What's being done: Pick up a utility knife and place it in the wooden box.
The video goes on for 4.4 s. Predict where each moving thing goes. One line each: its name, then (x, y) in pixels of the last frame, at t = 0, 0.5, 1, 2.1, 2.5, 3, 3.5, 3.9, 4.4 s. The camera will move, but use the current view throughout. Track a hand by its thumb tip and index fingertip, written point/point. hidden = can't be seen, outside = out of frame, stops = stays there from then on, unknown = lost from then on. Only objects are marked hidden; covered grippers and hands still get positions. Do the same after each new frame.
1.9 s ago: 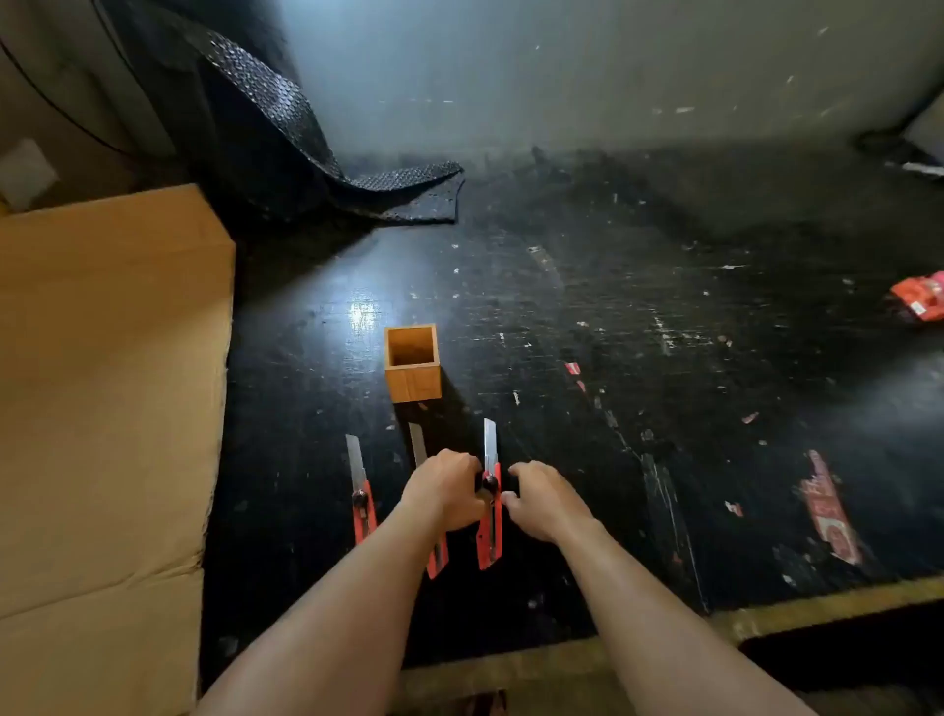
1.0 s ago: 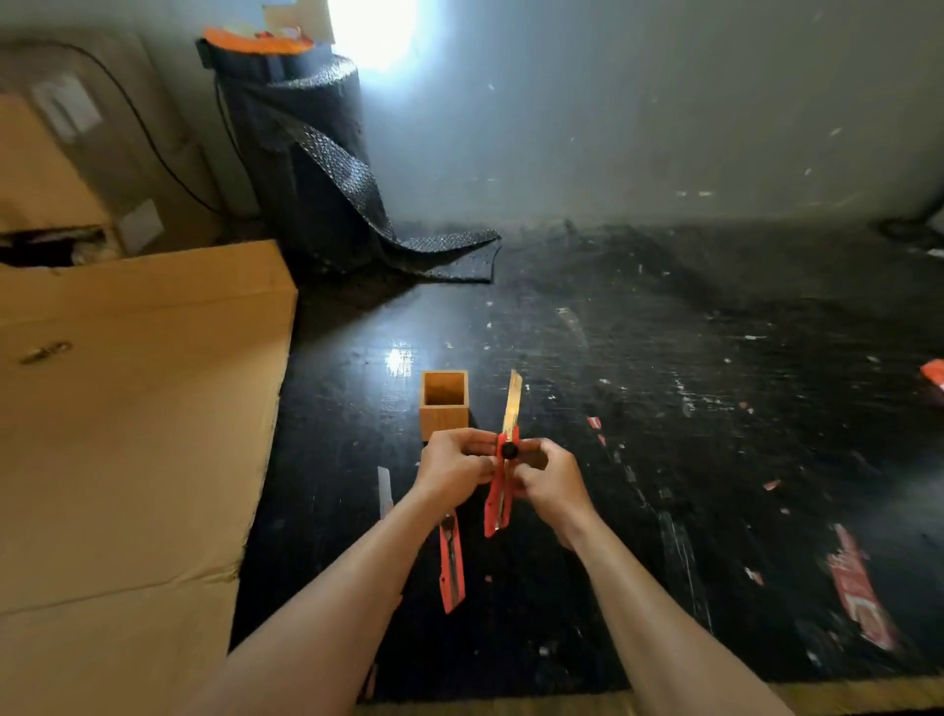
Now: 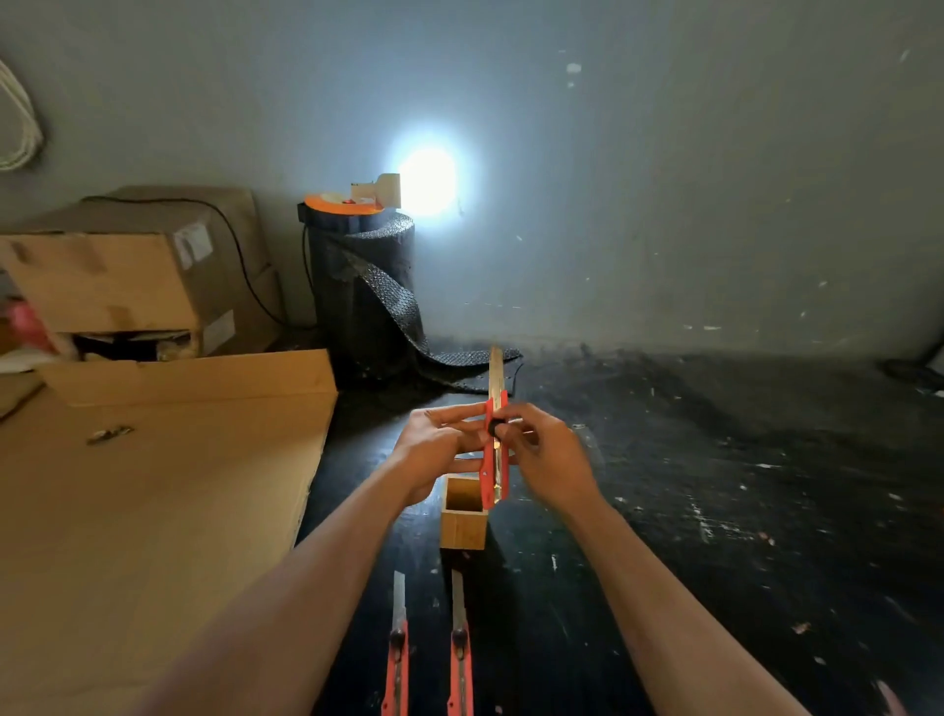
red utility knife: (496, 446) (491, 423) (497, 419) (497, 412) (496, 420) (484, 438) (473, 465) (472, 479) (474, 483)
left hand: (486, 441)/(497, 417) (479, 419)/(488, 395) (486, 415)/(494, 390) (485, 407)/(491, 383) (486, 417)/(491, 392) (461, 437)/(466, 420) (475, 512)/(441, 463) (475, 512)/(446, 469) (458, 526)/(429, 487)
right hand: (500, 423)/(491, 414) (494, 460)/(486, 447) (490, 456)/(500, 445) (501, 453)/(490, 435) (482, 457)/(501, 452) (487, 436)/(485, 421) (478, 462)/(476, 459) (481, 474)/(474, 471) (490, 497)/(491, 483)

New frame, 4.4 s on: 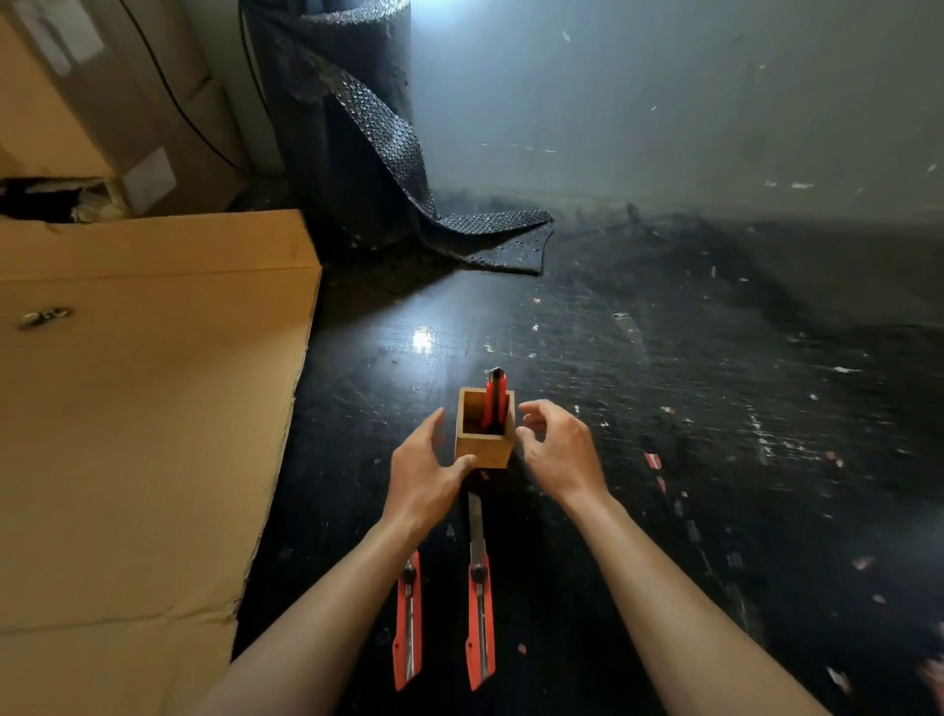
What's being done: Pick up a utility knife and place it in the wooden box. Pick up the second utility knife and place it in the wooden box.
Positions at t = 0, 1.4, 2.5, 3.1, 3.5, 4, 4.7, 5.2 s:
red utility knife: (479, 617) (489, 559) (520, 425) (528, 402) (533, 394) (542, 385) (540, 388) (527, 411)
left hand: (478, 459)/(441, 408) (476, 565)/(488, 536) (498, 431)/(513, 391) (515, 406)/(523, 369) (520, 397)/(530, 360) (528, 387)/(534, 350) (522, 397)/(528, 359) (510, 420)/(513, 385)
right hand: (520, 426)/(520, 406) (498, 562)/(500, 531) (530, 431)/(523, 417) (534, 466)/(529, 432) (526, 462)/(526, 417) (540, 452)/(535, 420) (521, 456)/(548, 442) (527, 399)/(534, 369)

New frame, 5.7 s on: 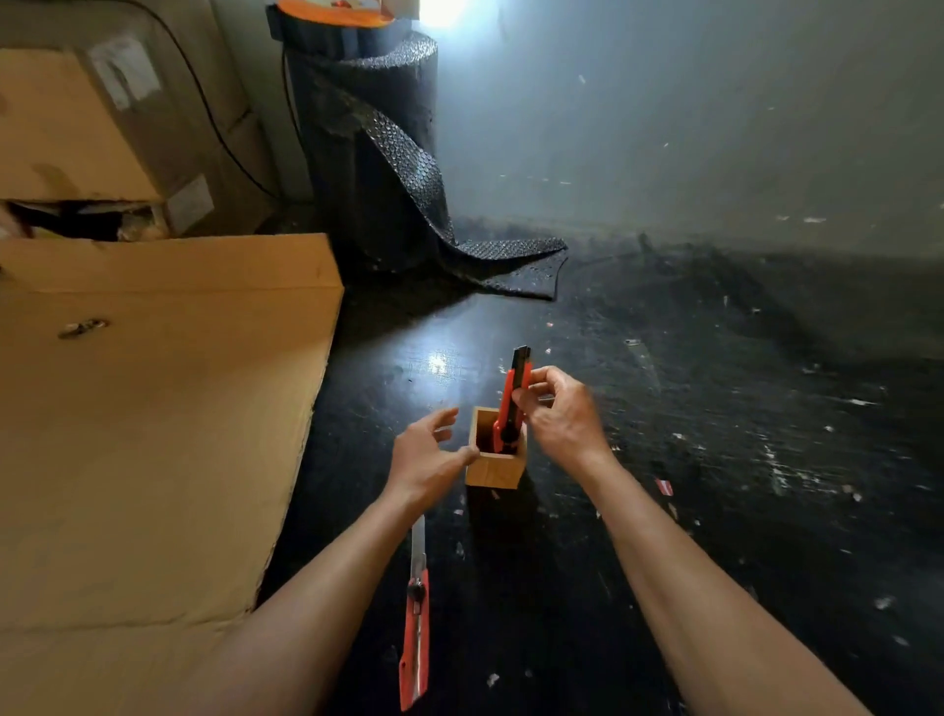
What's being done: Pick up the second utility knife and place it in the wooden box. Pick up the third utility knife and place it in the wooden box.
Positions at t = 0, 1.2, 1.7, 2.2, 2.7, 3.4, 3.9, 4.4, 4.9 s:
red utility knife: (513, 402) (509, 437) stops
red utility knife: (416, 632) (416, 632) (414, 639) (453, 588) (529, 470) (556, 467) (560, 443) (566, 408) (574, 405)
left hand: (484, 447)/(458, 404) (443, 517)/(432, 486) (421, 628)/(417, 606) (443, 586)/(451, 555) (513, 473)/(525, 432) (531, 469)/(551, 430) (532, 451)/(549, 414) (543, 415)/(549, 363) (548, 412)/(553, 355)
right hand: (520, 388)/(522, 383) (479, 484)/(478, 472) (414, 633)/(415, 617) (460, 583)/(457, 561) (548, 458)/(548, 430) (568, 443)/(554, 429) (567, 482)/(552, 468) (560, 472)/(558, 453) (555, 466)/(571, 446)

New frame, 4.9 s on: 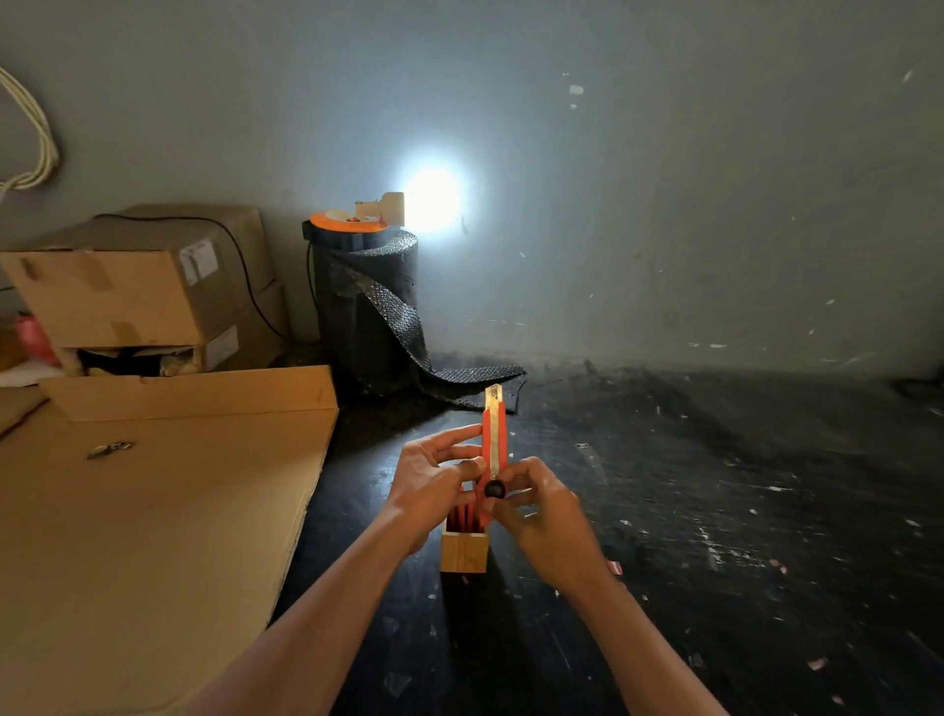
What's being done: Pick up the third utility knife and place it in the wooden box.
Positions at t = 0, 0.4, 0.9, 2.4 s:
red utility knife: (494, 453) (495, 454) (494, 452) (473, 495)
left hand: (483, 465)/(485, 427) (483, 464)/(486, 427) (483, 463)/(485, 427) (458, 534)/(450, 503)
right hand: (487, 498)/(495, 482) (501, 503)/(488, 481) (502, 502)/(487, 480) (477, 498)/(476, 497)

